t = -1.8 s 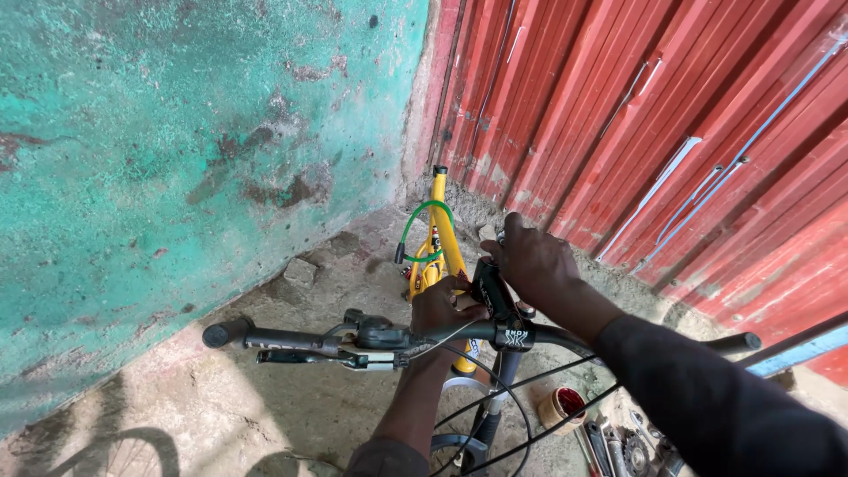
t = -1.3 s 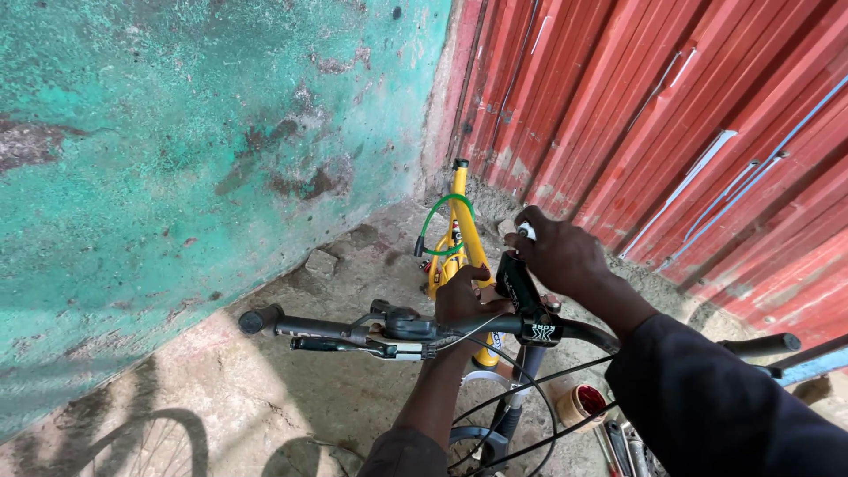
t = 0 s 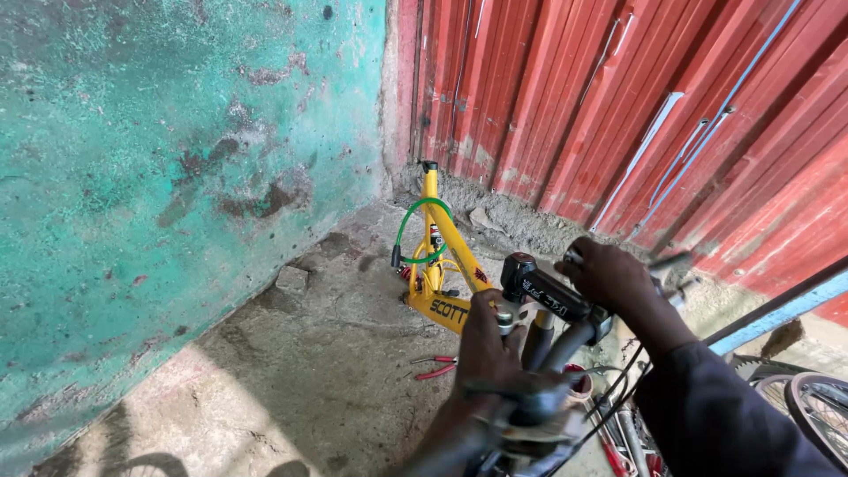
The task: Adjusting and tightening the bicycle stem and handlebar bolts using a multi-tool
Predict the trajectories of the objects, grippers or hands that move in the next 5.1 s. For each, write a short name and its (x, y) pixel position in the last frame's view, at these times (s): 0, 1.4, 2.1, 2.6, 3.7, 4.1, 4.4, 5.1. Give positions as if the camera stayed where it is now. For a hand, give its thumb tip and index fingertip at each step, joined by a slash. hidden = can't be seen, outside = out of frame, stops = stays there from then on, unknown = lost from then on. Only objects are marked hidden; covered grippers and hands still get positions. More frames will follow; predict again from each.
folding hex key multi-tool: (574, 258) (519, 234) (518, 241) (506, 248) (522, 234) (513, 227) (513, 229) (522, 236)
yellow bicycle with black handlebars: (546, 293) (518, 305) (522, 308) stops
left hand: (520, 330)/(499, 295) (510, 314)/(496, 288) (503, 317)/(496, 296) (499, 315)/(488, 291) (505, 310)/(489, 287) (503, 311)/(490, 286) (501, 311)/(489, 284) (511, 308)/(483, 287)
right hand: (559, 265)/(572, 258) (505, 251)/(507, 248) (505, 251)/(507, 260) (502, 241)/(508, 251) (517, 246)/(514, 247) (527, 239)/(509, 255) (533, 240)/(507, 255) (510, 250)/(510, 234)

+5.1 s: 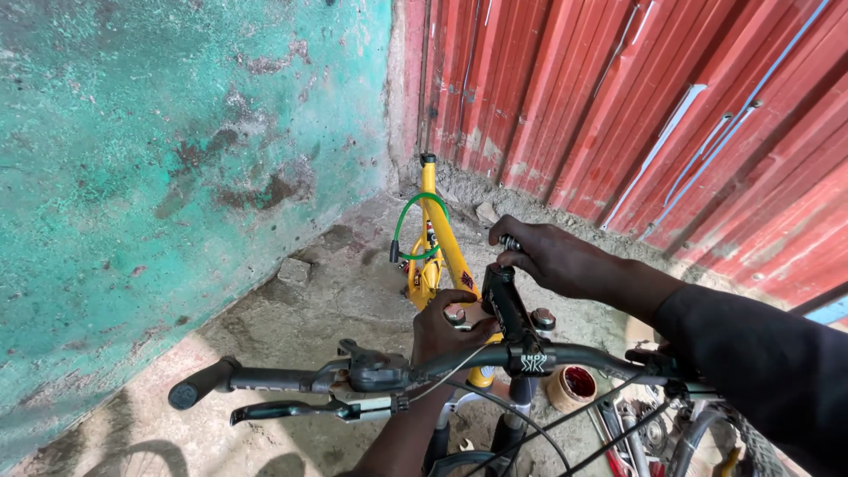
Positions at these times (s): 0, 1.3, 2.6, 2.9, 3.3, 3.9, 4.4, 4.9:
folding hex key multi-tool: (510, 244) (542, 270) (504, 261) (528, 279) (516, 232) (510, 239) (506, 242) (500, 243)
right hand: (497, 259)/(499, 241) (496, 247)/(491, 261) (498, 230)/(488, 246) (489, 238)/(492, 254) (502, 215)/(503, 233) (498, 249)/(491, 250) (492, 262)/(491, 266) (489, 261)/(489, 265)

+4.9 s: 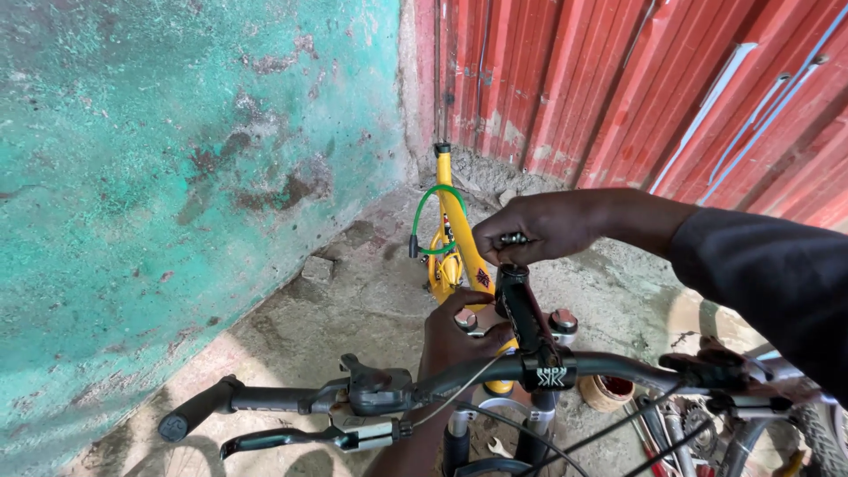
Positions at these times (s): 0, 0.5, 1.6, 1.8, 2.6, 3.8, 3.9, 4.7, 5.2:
folding hex key multi-tool: (511, 240) (509, 239) (519, 230) (519, 231) (520, 232) (503, 236) (506, 232) (629, 55) outside
left hand: (514, 325)/(492, 298) (505, 323)/(491, 295) (518, 323)/(486, 296) (518, 323)/(484, 292) (519, 328)/(488, 297) (507, 327)/(480, 296) (507, 328)/(480, 297) (506, 328)/(484, 299) (412, 377)/(411, 342)
right hand: (500, 260)/(500, 264) (511, 247)/(496, 259) (490, 223)/(506, 246) (494, 227)/(513, 253) (492, 231)/(533, 258) (481, 234)/(513, 241) (481, 233)/(514, 241) (544, 59)/(595, 116) outside

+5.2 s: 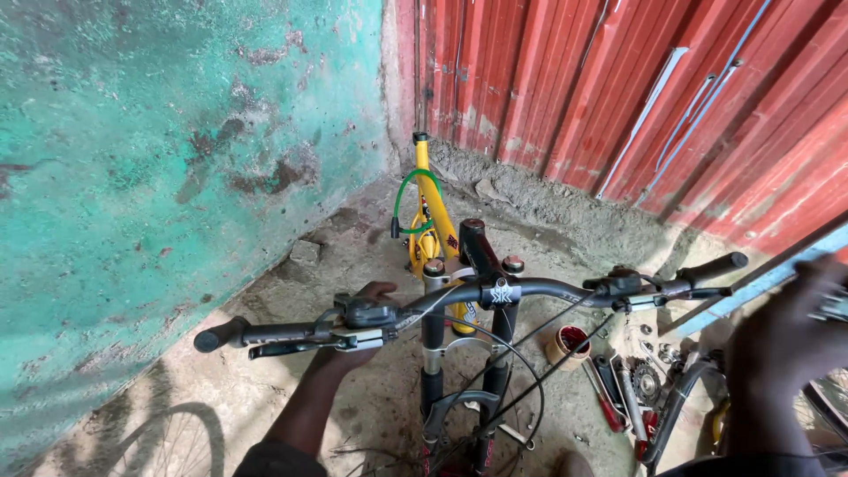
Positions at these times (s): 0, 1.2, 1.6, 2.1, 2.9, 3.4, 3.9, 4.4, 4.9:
folding hex key multi-tool: (832, 305) hidden hidden (455, 316) (476, 318) (575, 278) (506, 229) (553, 232) (541, 260)
yellow bicycle with black handlebars: (485, 260) (502, 239) (459, 240) (413, 245) (445, 243) (526, 219) (516, 213) stops
left hand: (396, 317)/(395, 289) (479, 295)/(463, 281) (430, 281)/(428, 287) (415, 283)/(410, 279) (359, 215)/(366, 206) (494, 255)/(500, 253) (503, 240)/(501, 240) (435, 220)/(439, 203) (429, 219)/(447, 219)
right hand: (839, 263)/(793, 268) (515, 282)/(508, 278) (484, 287)/(494, 293) (431, 304)/(446, 297) (446, 320)/(470, 309) (556, 235)/(543, 247) (534, 190)/(502, 178) (578, 189)/(570, 178) (539, 209)/(522, 213)

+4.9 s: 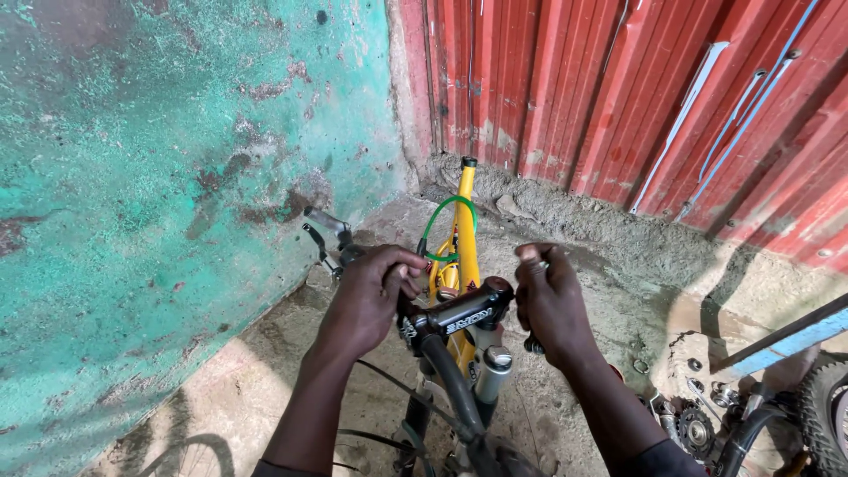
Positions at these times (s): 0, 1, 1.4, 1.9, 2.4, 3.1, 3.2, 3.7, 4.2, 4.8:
folding hex key multi-tool: (535, 311) (456, 292) (464, 289) (475, 271) (455, 287) (439, 287) (434, 286) (428, 278) (452, 286) (435, 290)
left hand: (401, 266)/(422, 266) (460, 320)/(452, 310) (458, 292)/(440, 317) (458, 271)/(451, 309) (448, 294)/(444, 307) (425, 292)/(432, 284) (425, 294)/(432, 286) (427, 286)/(425, 280) (320, 258)/(345, 238) (387, 285)/(401, 282)
right hand: (530, 251)/(514, 254) (479, 260)/(455, 232) (457, 294)/(467, 256) (477, 277)/(482, 253) (463, 303)/(456, 275) (435, 292)/(433, 263) (431, 297)/(428, 267) (429, 281)/(422, 262) (439, 290)/(442, 280) (422, 288)/(419, 264)

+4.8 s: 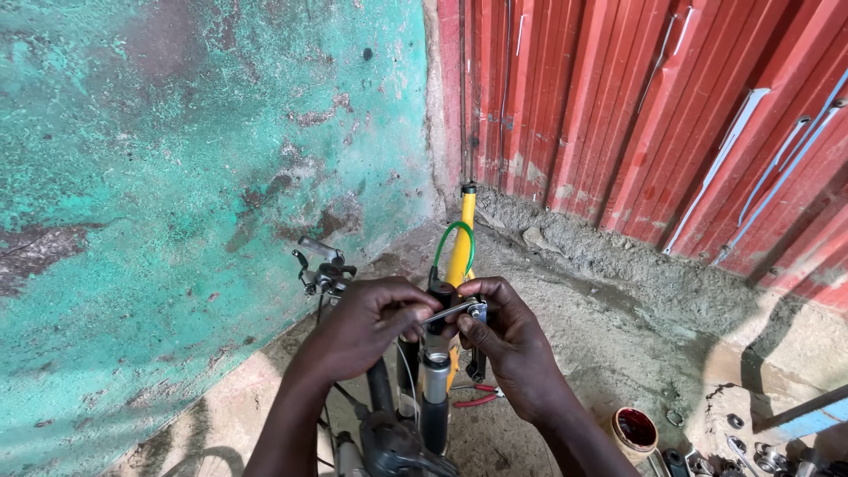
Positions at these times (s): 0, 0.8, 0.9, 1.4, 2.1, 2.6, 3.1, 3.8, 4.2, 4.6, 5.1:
folding hex key multi-tool: (474, 322) (503, 302) (516, 295) (529, 333) (503, 322) (495, 334) (496, 331) (481, 327) (544, 350) (527, 330) (516, 335)
yellow bicycle with black handlebars: (431, 325) (448, 321) (446, 320) (431, 314) (428, 310) (429, 312) (427, 313) (439, 331) (445, 319) (462, 324) (458, 325)
left hand: (428, 313)/(440, 311) (437, 304)/(450, 308) (436, 304)/(447, 305) (427, 304)/(432, 299) (413, 293)/(426, 292) (420, 298)/(426, 295) (424, 300)/(431, 298) (448, 304)/(447, 310) (452, 321)/(443, 297) (453, 317)/(458, 310) (452, 314)/(456, 306)
right hand: (462, 319)/(460, 295) (512, 287)/(502, 250) (517, 285)/(506, 251) (518, 343)/(533, 341) (487, 325)/(494, 319) (473, 327)/(489, 327) (472, 330)/(485, 324) (454, 330)/(460, 326) (530, 297)/(520, 308) (512, 320)/(521, 340) (508, 327)/(522, 344)

